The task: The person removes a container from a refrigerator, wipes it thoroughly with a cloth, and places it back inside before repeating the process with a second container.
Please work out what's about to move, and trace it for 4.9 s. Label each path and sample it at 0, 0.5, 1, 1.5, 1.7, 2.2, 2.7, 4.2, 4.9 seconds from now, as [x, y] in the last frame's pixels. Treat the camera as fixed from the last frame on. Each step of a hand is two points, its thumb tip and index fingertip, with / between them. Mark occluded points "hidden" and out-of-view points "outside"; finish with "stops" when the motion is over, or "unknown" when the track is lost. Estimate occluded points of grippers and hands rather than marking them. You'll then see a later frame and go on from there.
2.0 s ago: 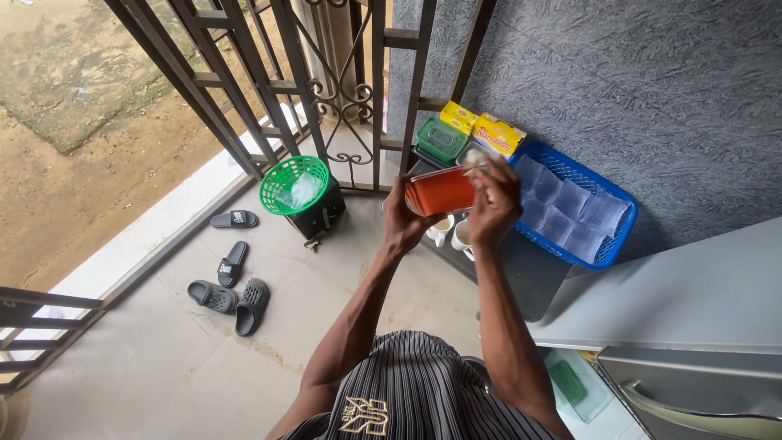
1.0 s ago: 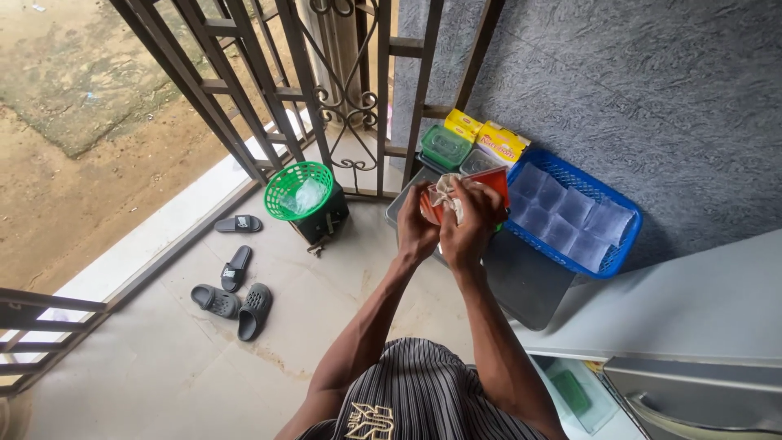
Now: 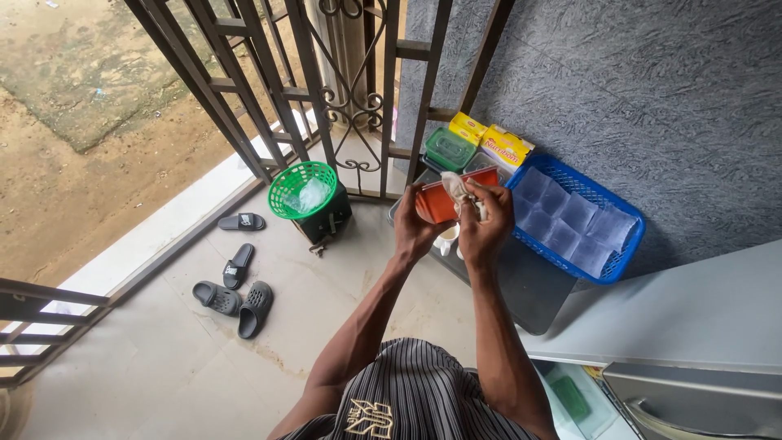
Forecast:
off-white wiping cloth: [461, 192] [433, 198] [480, 174] [509, 172] [521, 189] [500, 180] [440, 190] [500, 176] [458, 185]
right hand: [463, 204]/[464, 187] [446, 208]/[442, 190] [462, 197]/[460, 182] [502, 179]/[503, 173] [528, 191]/[535, 179] [513, 188]/[505, 178] [440, 207]/[440, 191] [507, 184]/[504, 170] [450, 201]/[459, 184]

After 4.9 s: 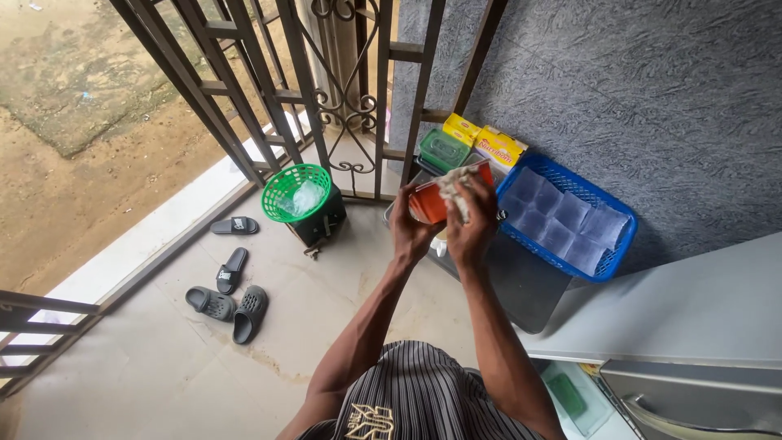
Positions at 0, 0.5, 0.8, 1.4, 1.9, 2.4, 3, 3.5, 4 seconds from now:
orange plastic container: [451, 194] [444, 200] [448, 193] [448, 189] [458, 200] [458, 196] [456, 194] [459, 197] [464, 205]
off-white wiping cloth: [456, 188] [481, 179] [496, 168] [523, 195] [505, 181] [466, 184] [509, 176] stops
left hand: [450, 221]/[419, 188] [446, 224]/[413, 191] [436, 225]/[407, 188] [429, 220]/[406, 185] [455, 228]/[425, 185] [451, 222]/[425, 187] [452, 225]/[417, 191] [449, 224]/[420, 185] [411, 201]/[446, 187]
right hand: [449, 204]/[457, 188] [483, 186]/[479, 172] [500, 186]/[500, 170] [531, 200]/[545, 182] [504, 188]/[507, 175] [449, 205]/[449, 195] [516, 188]/[519, 177] [511, 191]/[518, 172] [502, 181]/[509, 163]

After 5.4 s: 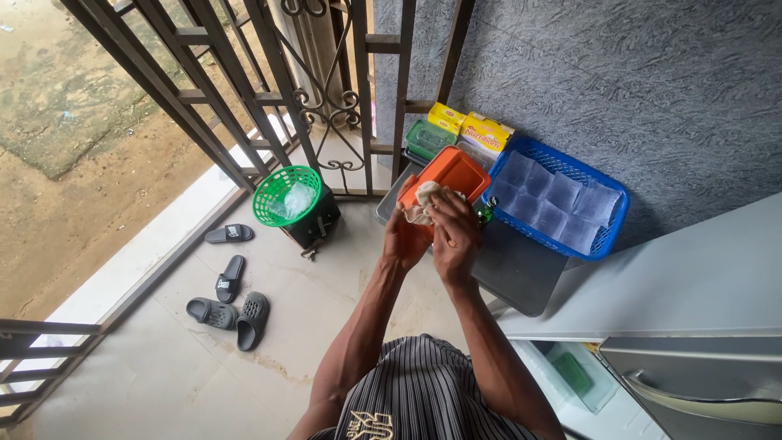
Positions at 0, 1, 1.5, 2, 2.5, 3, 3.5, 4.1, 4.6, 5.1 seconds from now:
orange plastic container: [445, 185] [442, 194] [441, 196] [439, 191] [440, 199] [434, 190] [445, 200] [449, 199] [446, 201] [441, 195]
off-white wiping cloth: [423, 202] [484, 174] [464, 174] [429, 193] [455, 167] [439, 200] [460, 176] [445, 188] [447, 200] [422, 224]
right hand: [437, 214]/[429, 203] [482, 183]/[494, 178] [477, 183]/[476, 172] [432, 213]/[428, 196] [456, 184]/[452, 167] [444, 218]/[438, 202] [463, 193]/[458, 175] [455, 203]/[444, 190] [456, 216]/[449, 200] [433, 227]/[424, 218]

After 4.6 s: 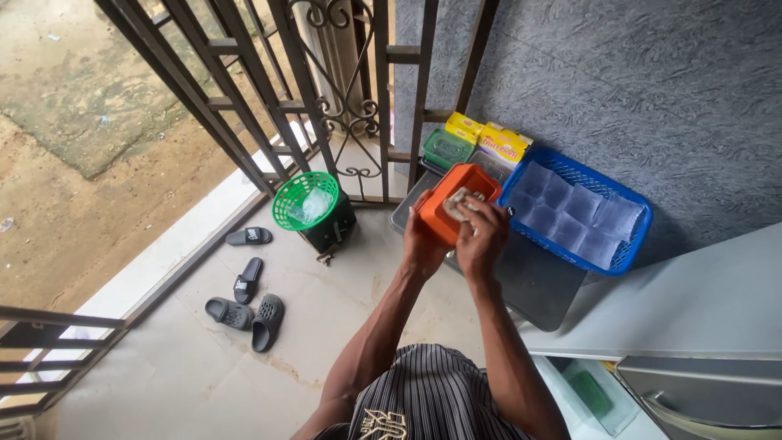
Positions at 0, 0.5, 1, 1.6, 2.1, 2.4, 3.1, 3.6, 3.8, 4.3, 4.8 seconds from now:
orange plastic container: [459, 204] [454, 197] [459, 200] [456, 205] [450, 194] [452, 197] [452, 193] [449, 203] [444, 202] [445, 194] [448, 206]
off-white wiping cloth: [461, 203] [435, 226] [432, 219] [479, 176] [429, 206] [420, 211] [434, 202] [470, 169] [476, 181] [432, 214] [454, 181]
left hand: [410, 205]/[432, 189] [405, 205]/[425, 189] [411, 207]/[431, 193] [412, 206]/[432, 191] [418, 212]/[419, 190] [418, 214]/[419, 190] [416, 217]/[421, 188] [434, 221]/[428, 191] [428, 219]/[421, 189] [420, 213]/[416, 187] [428, 223]/[428, 194]
right hand: [469, 218]/[462, 202] [445, 229]/[437, 220] [441, 222]/[437, 207] [488, 190]/[483, 175] [435, 221]/[429, 205] [426, 221]/[420, 203] [434, 212]/[428, 202] [474, 183]/[469, 164] [476, 197]/[474, 177] [435, 227]/[429, 215] [459, 195]/[451, 185]

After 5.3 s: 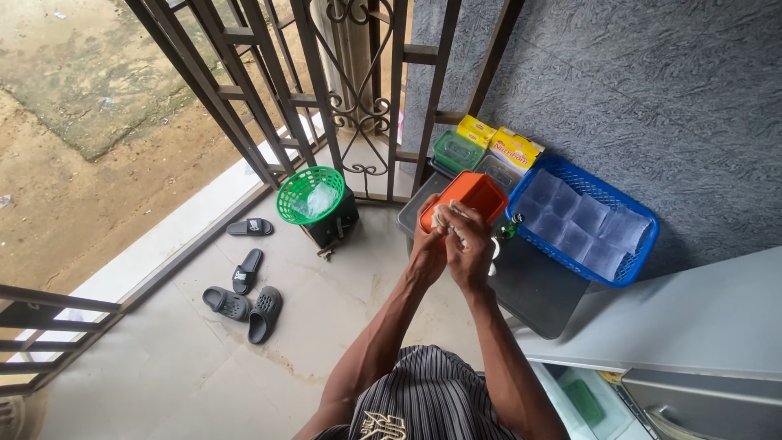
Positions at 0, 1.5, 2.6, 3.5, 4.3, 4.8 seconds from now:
orange plastic container: [464, 207] [493, 212] [474, 227] [484, 223] [478, 216] [476, 219]
off-white wiping cloth: [444, 219] [469, 217] [489, 196] [511, 181] [503, 197] [498, 191]
left hand: [441, 228]/[435, 197] [472, 249]/[471, 207] [478, 257]/[466, 203] [481, 264]/[462, 205] [490, 251]/[473, 184] [483, 245]/[466, 189]
right hand: [453, 228]/[444, 212] [470, 217]/[467, 205] [491, 197]/[491, 187] [523, 180]/[518, 183] [492, 203]/[510, 183] [497, 196]/[496, 182]

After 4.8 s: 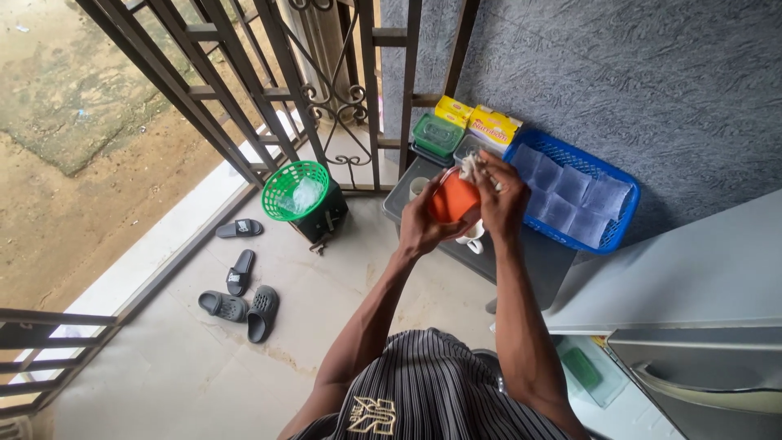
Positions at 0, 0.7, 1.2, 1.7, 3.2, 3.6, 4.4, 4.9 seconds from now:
orange plastic container: [456, 198] [446, 191] [444, 192] [441, 191] [442, 189] [438, 201] [431, 200] [426, 193]
off-white wiping cloth: [474, 169] [465, 196] [484, 173] [463, 168] [432, 197] [464, 172] [450, 170] [455, 165]
left hand: [464, 223]/[444, 170] [453, 214]/[428, 170] [454, 217]/[430, 182] [451, 213]/[426, 180] [446, 211]/[425, 184] [457, 222]/[428, 190] [441, 222]/[415, 190] [425, 216]/[408, 183]
right hand: [473, 173]/[472, 160] [462, 200]/[460, 193] [500, 175]/[512, 159] [483, 172]/[475, 163] [424, 202]/[429, 196] [458, 180]/[457, 171] [461, 172]/[454, 161] [465, 179]/[460, 159]

